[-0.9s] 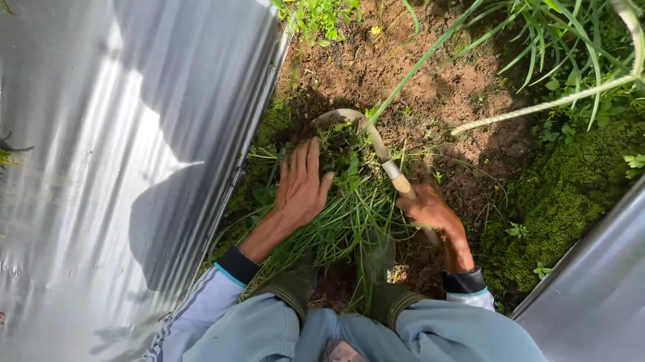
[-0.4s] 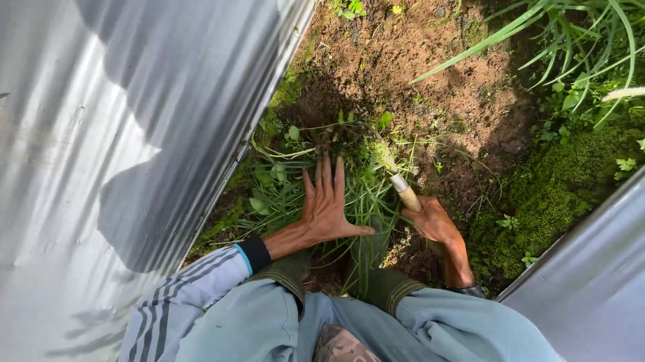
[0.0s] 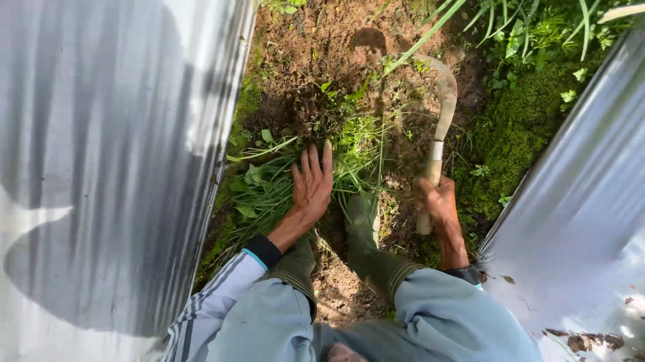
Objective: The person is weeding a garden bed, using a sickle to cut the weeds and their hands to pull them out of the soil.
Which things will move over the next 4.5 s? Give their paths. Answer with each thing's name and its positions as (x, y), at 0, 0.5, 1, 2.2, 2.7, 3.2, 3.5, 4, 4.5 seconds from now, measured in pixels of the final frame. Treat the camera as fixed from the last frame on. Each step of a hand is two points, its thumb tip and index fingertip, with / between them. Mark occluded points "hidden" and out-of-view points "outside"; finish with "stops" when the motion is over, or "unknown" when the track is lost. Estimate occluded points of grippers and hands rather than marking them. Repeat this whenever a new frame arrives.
curved sickle with wooden handle: (438, 139) (399, 181) (398, 168) (450, 160) (443, 166) (450, 192) (395, 196) (385, 191) (387, 145)
bunch of green weeds and grass: (312, 166) (344, 158) (340, 178) (345, 151) (344, 154) (341, 181) (344, 183) (321, 178) (322, 184)
left hand: (324, 180)/(327, 144) (345, 179)/(310, 120) (360, 208)/(345, 161) (330, 163)/(336, 108) (339, 172)/(333, 127) (338, 185)/(369, 179) (343, 185)/(379, 174) (320, 193)/(357, 148) (356, 225)/(360, 164)
right hand: (418, 176)/(420, 187) (384, 214)/(385, 222) (401, 186)/(388, 203) (438, 184)/(418, 191) (430, 186)/(411, 194) (435, 209)/(413, 216) (400, 203)/(391, 224) (392, 201)/(388, 218) (401, 166)/(395, 186)

